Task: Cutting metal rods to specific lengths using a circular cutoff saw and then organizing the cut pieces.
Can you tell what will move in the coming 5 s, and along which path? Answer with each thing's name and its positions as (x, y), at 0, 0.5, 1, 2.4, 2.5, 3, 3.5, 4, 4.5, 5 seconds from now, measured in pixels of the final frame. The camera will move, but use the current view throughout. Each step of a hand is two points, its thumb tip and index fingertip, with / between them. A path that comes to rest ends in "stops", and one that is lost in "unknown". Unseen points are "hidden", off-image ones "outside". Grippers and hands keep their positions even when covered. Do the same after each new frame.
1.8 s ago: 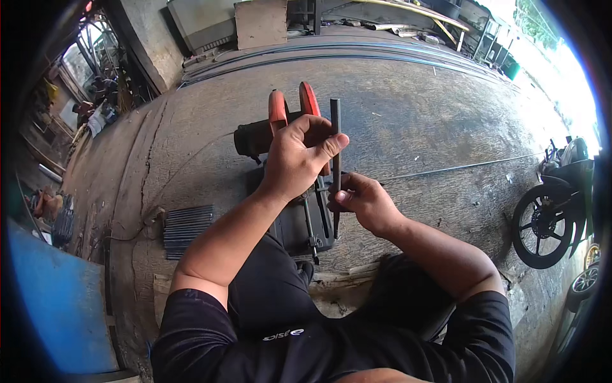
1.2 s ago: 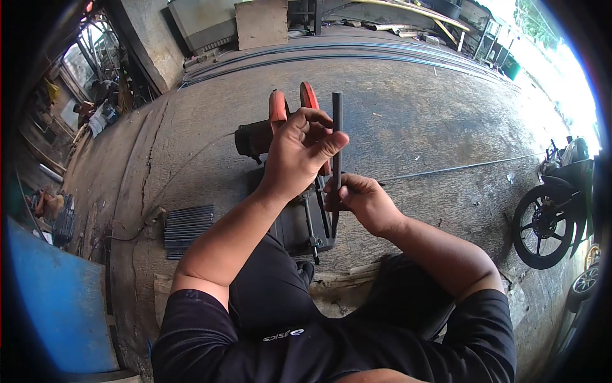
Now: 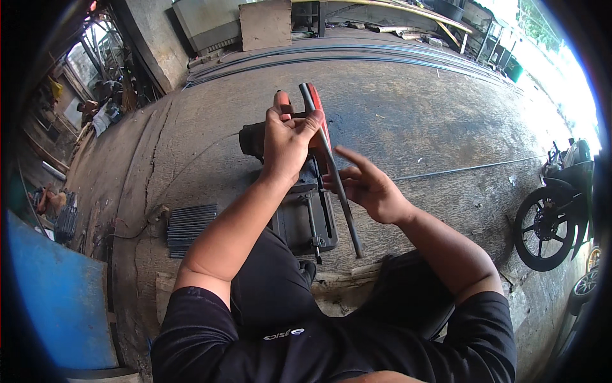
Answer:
short dark metal rod: (334, 170) (356, 154) (338, 170) (324, 190) (323, 190) (330, 185) (344, 200) (330, 209) (332, 212) (325, 215)
left hand: (319, 112)/(301, 106) (334, 127)/(336, 121) (341, 139)/(348, 141) (267, 101)/(348, 110) (269, 102)/(349, 113) (271, 99)/(321, 111) (274, 100)/(271, 103) (274, 81)/(282, 88) (273, 82)/(281, 91) (269, 83)/(280, 91)
right hand: (347, 191)/(337, 155) (353, 165)/(345, 161) (340, 176)/(331, 176) (319, 210)/(324, 204) (318, 212)/(326, 205) (327, 200)/(333, 197) (348, 189)/(339, 196) (330, 195)/(327, 203) (332, 196)/(331, 206) (324, 198)/(324, 208)

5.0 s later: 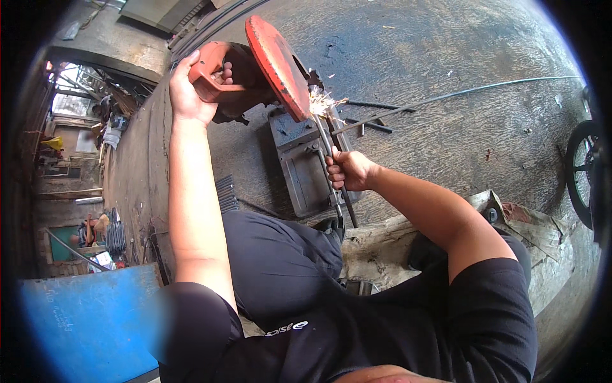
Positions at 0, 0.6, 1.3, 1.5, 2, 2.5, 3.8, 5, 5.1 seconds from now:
short dark metal rod: (337, 170) (339, 165) (343, 161) (343, 160) (346, 156) stops
right hand: (331, 149)/(332, 163) (332, 146)/(334, 159) (334, 144)/(334, 157) (335, 144)/(336, 157) (336, 143)/(336, 155) (345, 136)/(341, 145) (336, 150)/(341, 154) (336, 147)/(341, 148) (336, 145)/(342, 148)

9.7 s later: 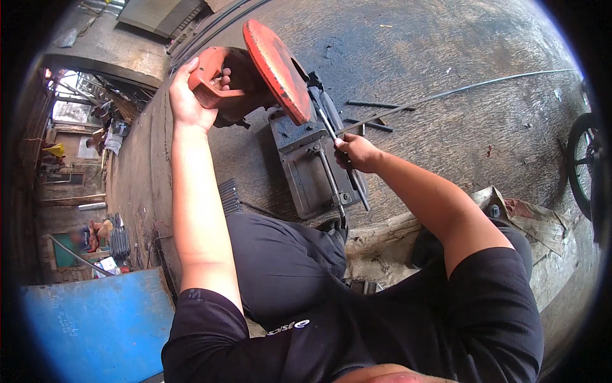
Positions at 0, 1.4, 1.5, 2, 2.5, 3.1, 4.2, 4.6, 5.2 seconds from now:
short dark metal rod: (345, 157) (345, 164) (345, 164) (344, 164) (346, 162) (375, 106) (367, 94) stops
right hand: (335, 141)/(336, 146) (332, 145)/(334, 151) (332, 145)/(334, 150) (334, 145)/(331, 153) (337, 144)/(333, 154) (351, 104)/(358, 102) (340, 98)/(343, 95) stops

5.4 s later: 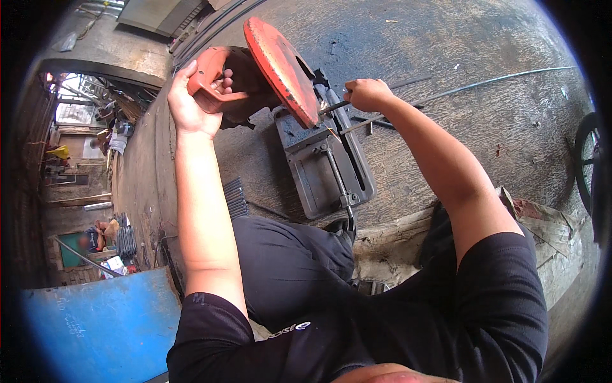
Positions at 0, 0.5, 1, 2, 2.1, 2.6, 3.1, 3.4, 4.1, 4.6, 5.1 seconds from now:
short dark metal rod: (375, 93) (376, 93) (377, 93) (377, 92) (376, 96) (385, 121) (380, 102) (380, 92) stops
right hand: (347, 98)/(350, 94) (348, 97)/(351, 93) (348, 98)/(351, 94) (348, 98)/(351, 95) (349, 100)/(353, 97) (356, 111)/(364, 121) (352, 99)/(357, 101) (350, 96)/(353, 92) stops

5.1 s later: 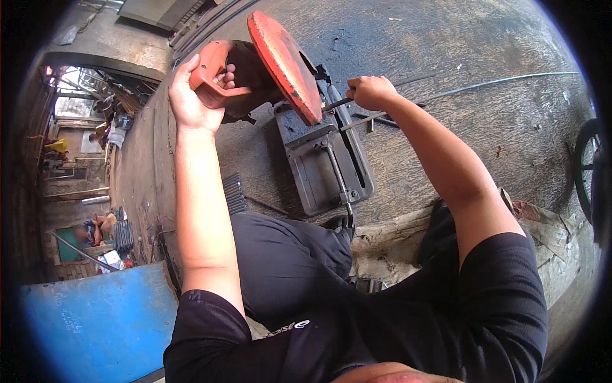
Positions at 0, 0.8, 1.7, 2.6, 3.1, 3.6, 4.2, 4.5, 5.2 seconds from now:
short dark metal rod: (380, 91) (380, 92) (379, 72) (276, 178) (282, 186) (281, 186) (280, 192) (278, 194) (275, 202)
left hand: (192, 60)/(218, 53) (192, 58)/(219, 50) (199, 55)/(166, 63) (234, 176)/(242, 161) (250, 176)/(242, 174) (236, 170)/(245, 160) (219, 161)/(253, 155) (219, 163)/(250, 155) (218, 170)/(255, 168)
right hand: (349, 94)/(354, 92) (350, 95)/(353, 92) (361, 49)/(363, 67) (306, 209)/(303, 194) (311, 207)/(293, 203) (308, 213)/(299, 205) (298, 233)/(312, 201) (297, 231)/(312, 205) (292, 244)/(296, 204)

